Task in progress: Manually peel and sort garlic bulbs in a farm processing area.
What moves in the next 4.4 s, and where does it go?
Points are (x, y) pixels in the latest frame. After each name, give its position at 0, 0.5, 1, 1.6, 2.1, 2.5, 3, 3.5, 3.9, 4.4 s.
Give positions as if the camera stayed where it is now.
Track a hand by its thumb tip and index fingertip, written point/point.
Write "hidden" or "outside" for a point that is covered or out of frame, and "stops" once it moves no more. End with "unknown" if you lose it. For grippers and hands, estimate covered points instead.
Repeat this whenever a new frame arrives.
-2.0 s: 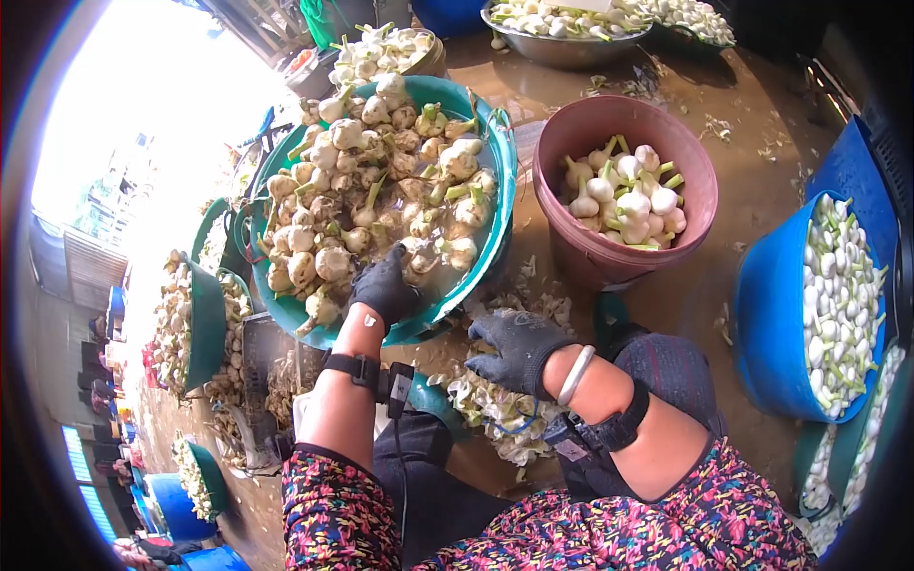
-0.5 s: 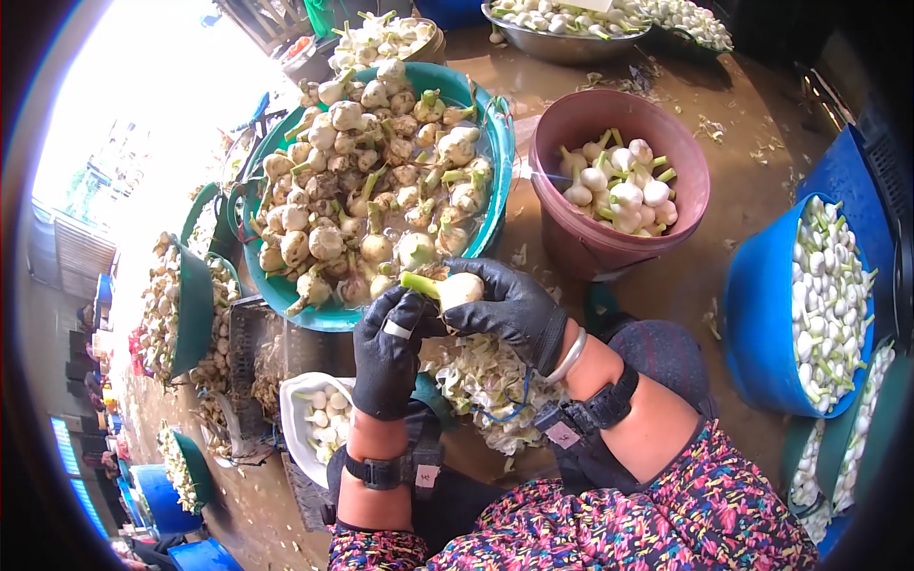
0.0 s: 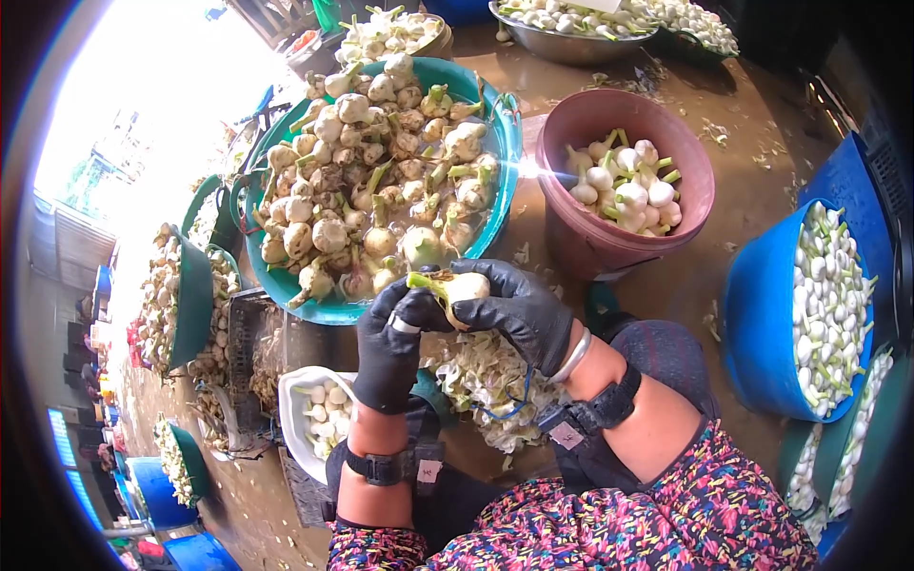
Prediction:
garlic bulb with green stem: (466, 291) (480, 294) (486, 298) (470, 274) (518, 280) (556, 238) (478, 271) (469, 286) (458, 291) (443, 302)
left hand: (425, 297)/(435, 293) (454, 293)/(461, 274) (458, 299)/(459, 288) (448, 289)/(454, 275) (472, 304)/(480, 292) (500, 327)/(516, 296) (453, 319)/(428, 264) (373, 308)/(383, 288) (453, 321)/(460, 273) (441, 329)/(446, 283)
right hand: (465, 296)/(450, 274) (488, 293)/(465, 268) (501, 266)/(473, 280) (479, 282)/(460, 263) (530, 256)/(504, 249) (576, 221)/(536, 212) (483, 287)/(469, 251) (494, 293)/(459, 250) (476, 307)/(460, 251) (473, 309)/(473, 289)

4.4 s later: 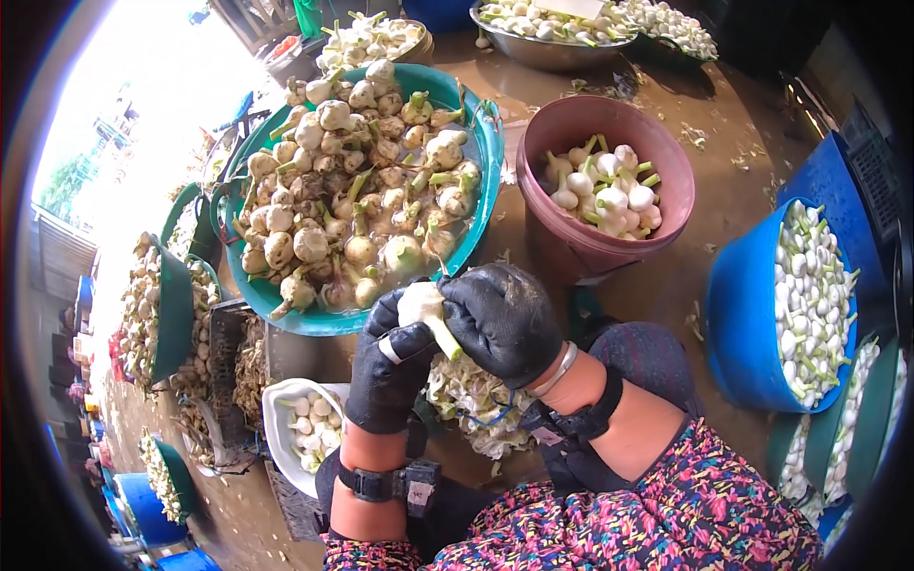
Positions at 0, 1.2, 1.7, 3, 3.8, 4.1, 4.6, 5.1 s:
garlic bulb with green stem: (421, 305) (399, 287) (430, 201) (586, 121) hidden hidden hidden hidden
left hand: (420, 333)/(423, 287) (372, 309)/(400, 280) (408, 252)/(411, 234) (419, 212)/(418, 194) (394, 310)/(403, 293) (402, 312)/(408, 300) (397, 304)/(413, 294) (411, 313)/(420, 303)
right hand: (452, 312)/(451, 291) (454, 329)/(448, 312) (448, 229)/(455, 229) (454, 372)/(443, 363) (422, 309)/(406, 265) (424, 322)/(413, 260) (438, 297)/(424, 265) (443, 292)/(428, 268)

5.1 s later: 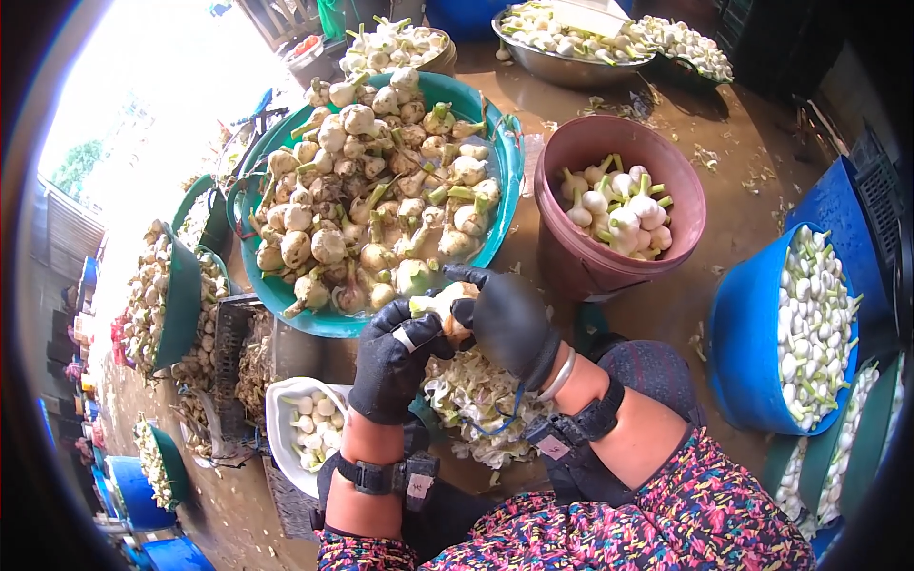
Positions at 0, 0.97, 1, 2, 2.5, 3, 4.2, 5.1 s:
garlic bulb with green stem: (454, 307) (459, 319) (465, 313) (414, 306) (479, 231) (617, 185) stops
garlic bulb with green stem: hidden hidden hidden hidden hidden hidden (452, 314) (484, 328)
left hand: (427, 319)/(436, 310) (441, 331)/(441, 319) (446, 334)/(445, 319) (390, 313)/(397, 293) (434, 245)/(437, 219) (410, 252)/(406, 233) (417, 317)/(424, 313) (457, 318)/(451, 304)
right hand: (461, 300)/(446, 277) (456, 349)/(464, 278) (456, 345)/(466, 279) (470, 381)/(463, 366) (464, 390)/(464, 368) (464, 368)/(463, 334) (465, 299)/(446, 292) (496, 288)/(463, 317)

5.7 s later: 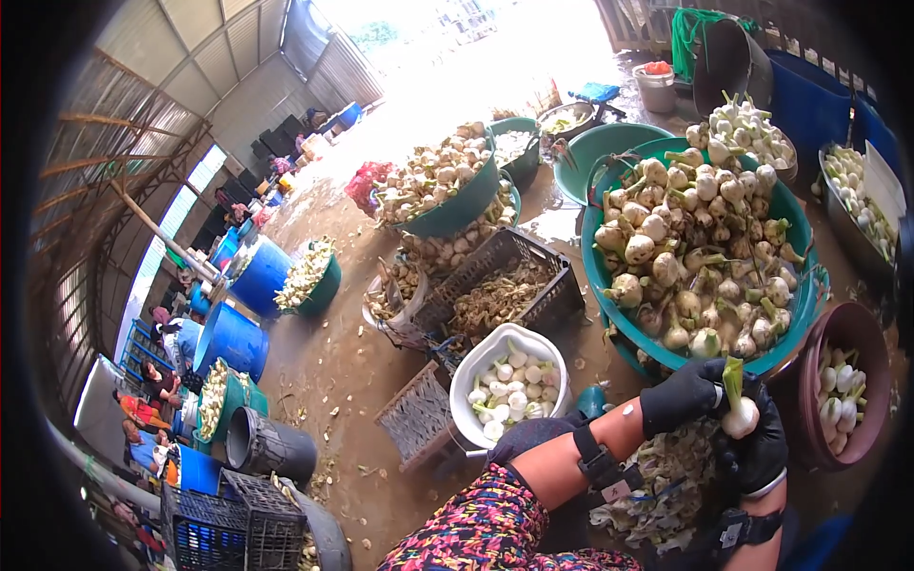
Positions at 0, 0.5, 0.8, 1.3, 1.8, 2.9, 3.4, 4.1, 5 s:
garlic bulb with green stem: (740, 415) (741, 406) (770, 414) (762, 395) (752, 374) (830, 379) (837, 407) stops
left hand: (723, 398)/(747, 377) (719, 394)/(736, 382) (735, 381)/(740, 362) (738, 391)/(750, 374) (745, 348)/(747, 353) (758, 297)/(759, 282) (719, 322)/(731, 300) (718, 368)/(723, 364) (715, 384)/(727, 374)
right hand: (767, 385)/(742, 380) (753, 407)/(741, 388) (750, 438)/(755, 414) (753, 400)/(746, 373) (762, 409)/(756, 395) (701, 417)/(709, 405) (739, 398)/(756, 371) (720, 400)/(759, 357) (732, 392)/(749, 356)

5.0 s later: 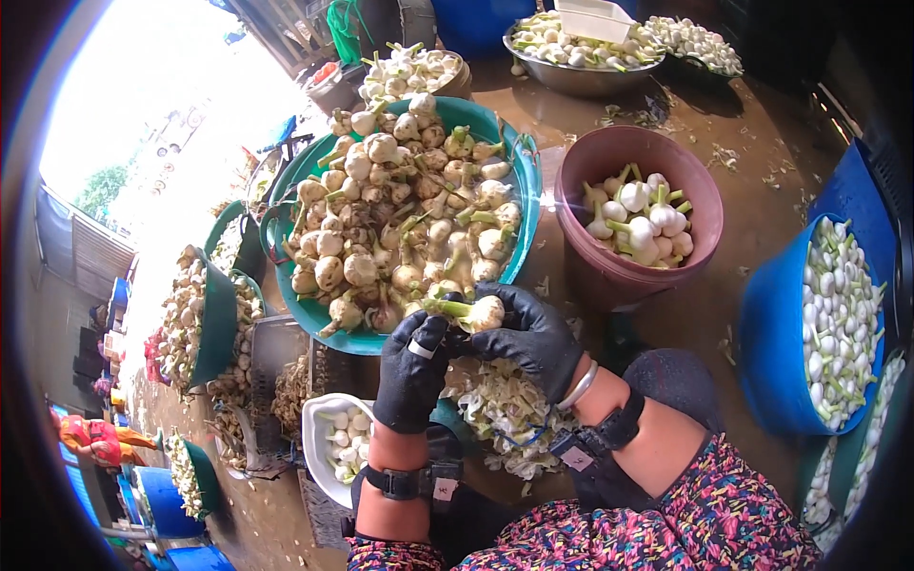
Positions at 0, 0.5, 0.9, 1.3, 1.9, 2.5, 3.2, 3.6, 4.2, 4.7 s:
garlic bulb with green stem: (483, 314) (485, 336) (498, 345) (505, 332) (501, 321) (478, 351) (484, 348) (489, 362) (463, 325) (476, 318)
left hand: (460, 342)/(459, 328) (458, 347)/(462, 327) (467, 346)/(473, 330) (467, 343)/(471, 330) (489, 355)/(482, 313) (452, 340)/(462, 326) (451, 336)/(458, 323) (464, 351)/(469, 340) (429, 319)/(442, 315) (445, 329)/(466, 314)
right hand: (478, 339)/(477, 290) (493, 321)/(478, 314) (505, 314)/(478, 331) (495, 339)/(501, 309) (500, 338)/(490, 315) (494, 324)/(489, 312) (506, 350)/(496, 319) (505, 362)/(504, 342) (512, 383)/(518, 363) (544, 298)/(544, 290)

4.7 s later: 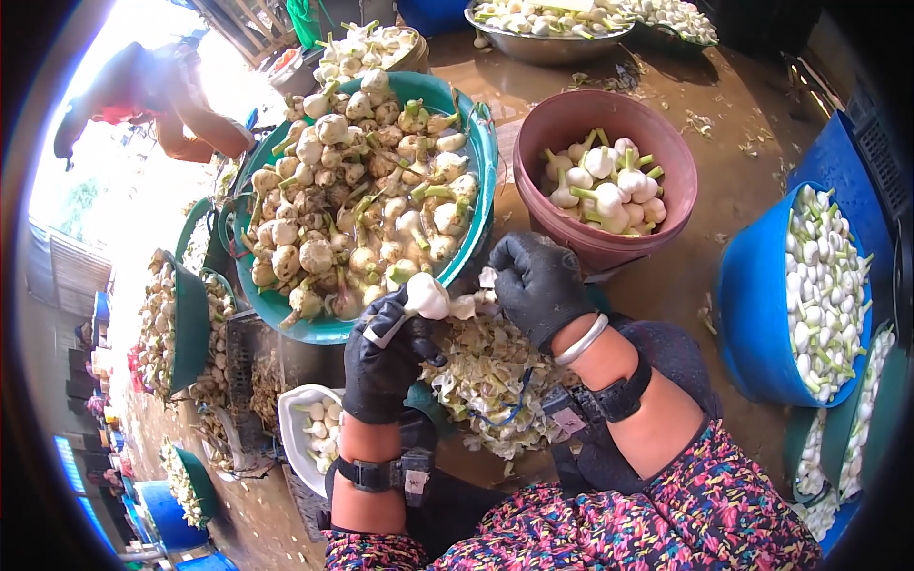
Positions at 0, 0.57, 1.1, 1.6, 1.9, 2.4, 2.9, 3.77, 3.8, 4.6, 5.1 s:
garlic bulb with green stem: (427, 295) (399, 317) hidden hidden hidden hidden hidden hidden hidden hidden hidden
garlic bulb with green stem: hidden hidden hidden hidden (439, 237) (438, 306) (446, 305) (453, 319) (453, 322) (438, 301) hidden
left hand: (394, 309)/(418, 292) (350, 321)/(371, 314) (373, 286)/(368, 267) (417, 241)/(410, 232) (397, 234)/(410, 227) (408, 308)/(418, 297) (425, 325)/(422, 325) (417, 325)/(429, 301) (419, 326)/(429, 303) (398, 308)/(420, 296) (286, 377)/(278, 379)
right hand: (498, 269)/(498, 261) (485, 297)/(482, 288) (466, 344)/(471, 334) (463, 339)/(462, 310) (454, 309)/(465, 229) (435, 336)/(429, 280) (443, 310)/(433, 278) (460, 283)/(427, 300) (460, 281)/(431, 293) (456, 327)/(453, 294) (476, 373)/(475, 348)

